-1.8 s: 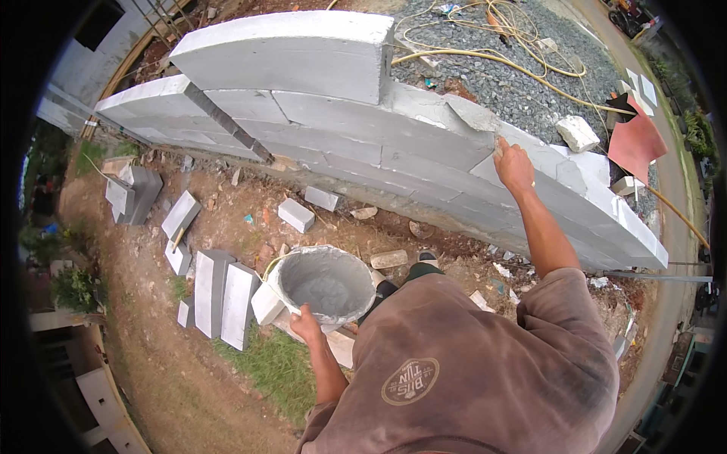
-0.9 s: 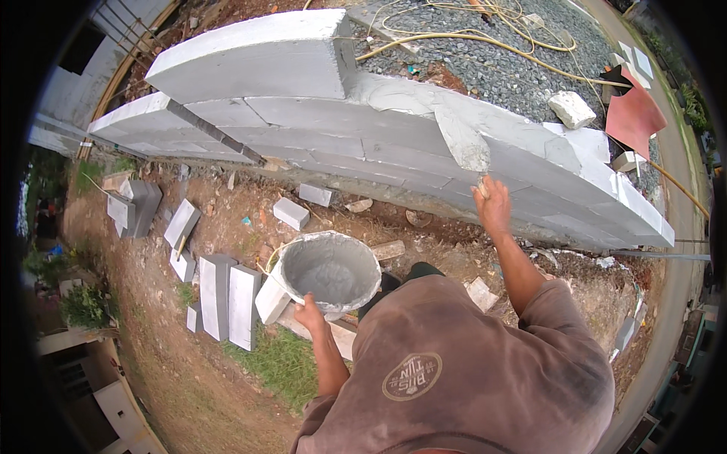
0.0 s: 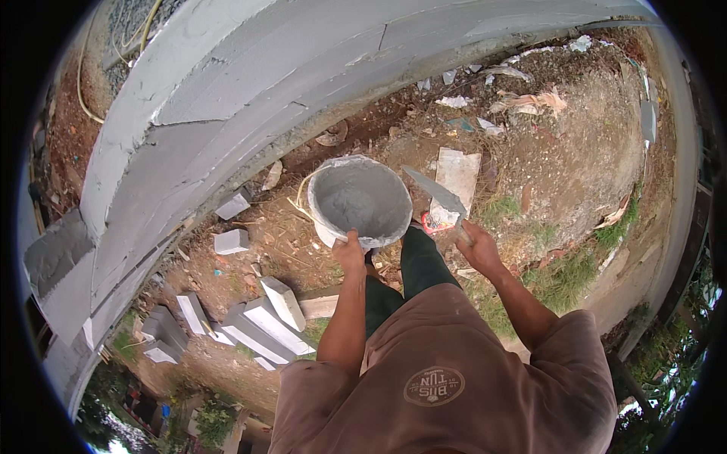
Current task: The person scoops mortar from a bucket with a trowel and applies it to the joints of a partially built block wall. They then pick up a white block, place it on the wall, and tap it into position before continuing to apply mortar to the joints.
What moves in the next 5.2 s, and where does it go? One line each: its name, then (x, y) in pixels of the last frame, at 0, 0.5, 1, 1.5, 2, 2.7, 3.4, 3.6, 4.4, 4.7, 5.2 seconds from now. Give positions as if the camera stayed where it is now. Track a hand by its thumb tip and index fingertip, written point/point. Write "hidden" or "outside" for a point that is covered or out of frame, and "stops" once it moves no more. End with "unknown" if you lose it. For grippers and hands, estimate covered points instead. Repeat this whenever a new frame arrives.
mortar bucket: (359, 202) (414, 156) (405, 171) stops
trowel: (440, 196) (441, 172) (419, 195) stops
long white block: (278, 327) (278, 327) (278, 327) (278, 327) (278, 327) (278, 327) (278, 327) (278, 327) (282, 323) (277, 335) (292, 360)
left hand: (353, 230)/(352, 233) (402, 186)/(399, 193) (341, 240)/(341, 241) (361, 345)/(367, 343) (321, 344)/(328, 342) (372, 358)/(381, 354) (357, 378)/(363, 373) (333, 377)/(340, 374) (327, 368)/(328, 370) (328, 367)/(329, 369) (312, 368)/(309, 354)
right hand: (456, 241)/(464, 221) (444, 199)/(447, 197) (454, 212)/(457, 213) (408, 124)/(414, 124) (261, 287)/(263, 269) (266, 245)/(270, 236) (224, 340)/(227, 328) (236, 318)/(240, 305) (241, 295)/(247, 284) (239, 313)/(245, 298) (290, 375)/(272, 363)

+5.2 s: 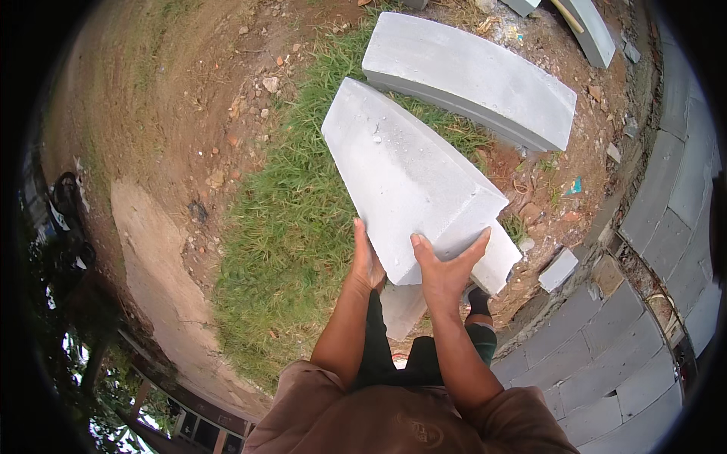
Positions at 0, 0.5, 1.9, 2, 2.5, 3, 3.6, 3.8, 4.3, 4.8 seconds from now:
long white block: (407, 176) (361, 197) (537, 416) (535, 415) (511, 429) outside outside stops
left hand: (357, 223)/(385, 221) (315, 238)/(342, 237) (520, 453)/(526, 423) (516, 453)/(522, 425) (497, 451)/(497, 435) outside outside/(515, 450) outside/(520, 446) outside/(525, 443) outside
right hand: (422, 237)/(487, 229) (376, 157)/(405, 164) outside outside outside outside outside outside stops

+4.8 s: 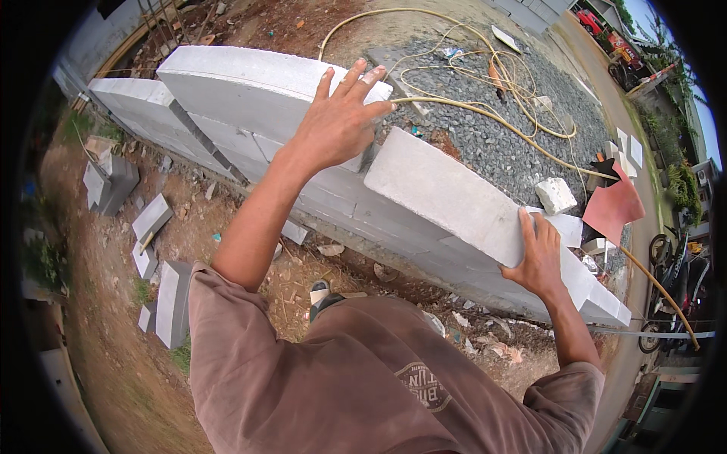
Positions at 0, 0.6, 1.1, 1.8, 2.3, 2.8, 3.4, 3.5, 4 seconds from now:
long white block: (460, 207) (464, 188) (479, 194) (479, 191) (477, 187) (468, 181) (479, 194) (481, 194) (510, 212)
left hand: (362, 121)/(382, 108) (400, 115)/(392, 104) (402, 171)/(421, 104) (398, 162)/(417, 97) (402, 163)/(424, 97) (406, 150)/(408, 89) (399, 86)/(372, 88) (400, 87)/(373, 90) (384, 81)/(360, 90)
right hand: (510, 267)/(524, 210) (522, 239)/(528, 180) (529, 241)/(532, 188) (533, 231)/(531, 184) (533, 232)/(533, 187) (529, 231)/(530, 187) (583, 287)/(572, 284) (589, 285)/(579, 275) (587, 254)/(575, 238)

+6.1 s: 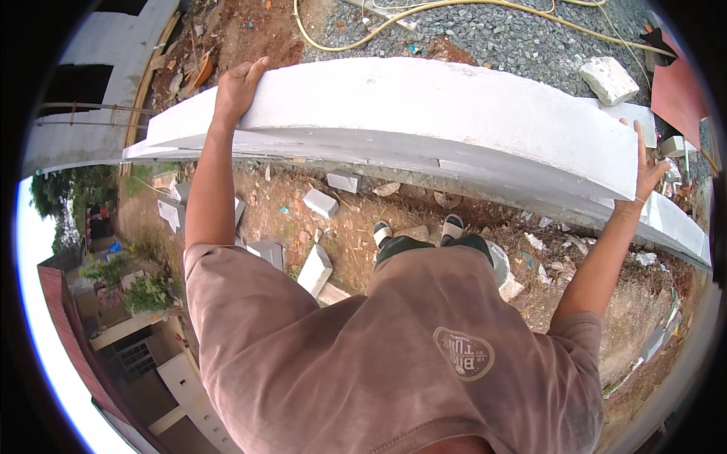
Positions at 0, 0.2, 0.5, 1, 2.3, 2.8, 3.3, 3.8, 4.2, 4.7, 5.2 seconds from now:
long white block: (437, 113) (444, 110) (457, 116) (473, 126) (480, 150) (456, 116) (450, 121) (431, 108) stops
left hand: (267, 59)/(259, 73) (270, 52)/(262, 65) (262, 58)/(257, 67) (263, 56)/(258, 75) (264, 79)/(258, 56) (429, 147)/(425, 59) (425, 150)/(422, 61) (265, 146)/(206, 79) (329, 328)/(328, 329) (300, 319)/(306, 318) (333, 304)/(345, 305)
right hand: (673, 166)/(637, 129) (660, 151)/(620, 113) (647, 145)/(607, 110) (666, 165)/(631, 125) (630, 138)/(605, 126) (651, 152)/(614, 127) (656, 136)/(609, 101) (650, 212)/(634, 205) (553, 244)/(549, 257) (358, 181)/(371, 181) (230, 186)/(235, 179)

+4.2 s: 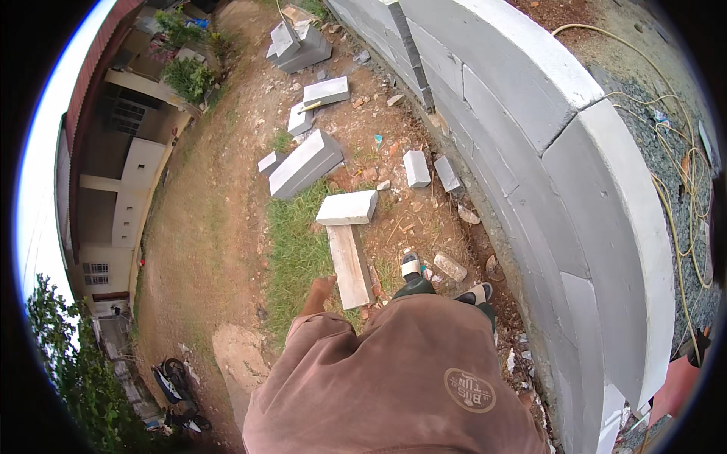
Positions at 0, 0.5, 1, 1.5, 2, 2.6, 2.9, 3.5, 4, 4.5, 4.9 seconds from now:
wooden-handled hammer: (310, 107) (310, 107) (310, 107) (310, 107) (310, 107) (305, 106) (286, 101) (290, 180) (365, 276) (496, 354) (659, 394)
left hand: (339, 274)/(332, 271) (314, 236)/(318, 239) (351, 253)/(358, 263) (357, 191)/(362, 202) (384, 133)/(394, 135) (399, 62)/(404, 61) (385, 71)/(396, 71) (410, 103)/(420, 104) (484, 142)/(499, 145) (622, 250)/(666, 240) (623, 250)/(665, 246)
right hand: (538, 385)/(525, 389) (500, 208)/(505, 218) (381, 78)/(391, 79) (295, 77)/(303, 76) (334, 86)/(342, 82) (319, 105)/(320, 102) (303, 96)/(304, 95) (300, 162)/(297, 162) (364, 255)/(361, 257) (469, 321)/(470, 328) (649, 381)/(663, 411)

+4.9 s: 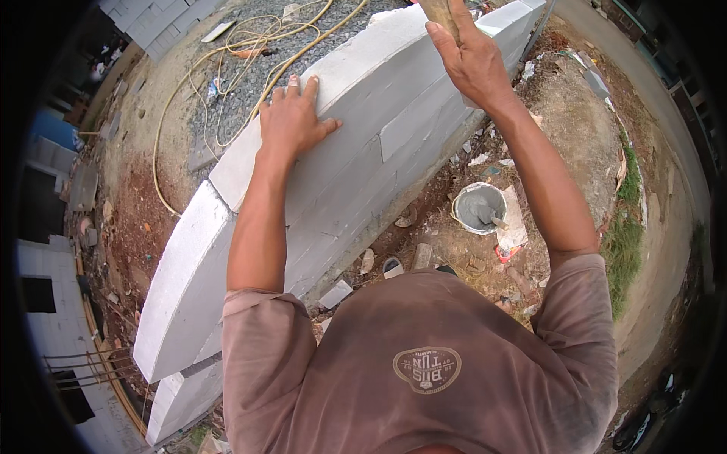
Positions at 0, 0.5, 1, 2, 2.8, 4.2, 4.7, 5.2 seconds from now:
wooden-handled hammer: (438, 14) (404, 46) (411, 36) (516, 256) (560, 224) (578, 224) (580, 192) (581, 167)
left hand: (335, 125)/(312, 77) (333, 125)/(311, 78) (328, 124)/(309, 79) (371, 90)/(342, 67) (402, 83)/(378, 69) (417, 211)/(412, 223) (500, 286)/(488, 294) (515, 303)/(506, 315)
right hand: (433, 33)/outside (425, 60)/(416, 29) (416, 43)/(408, 21) (511, 277)/(521, 280) (554, 247)/(558, 256) (573, 246)/(572, 255) (575, 203)/(574, 208) (575, 183)/(575, 190)

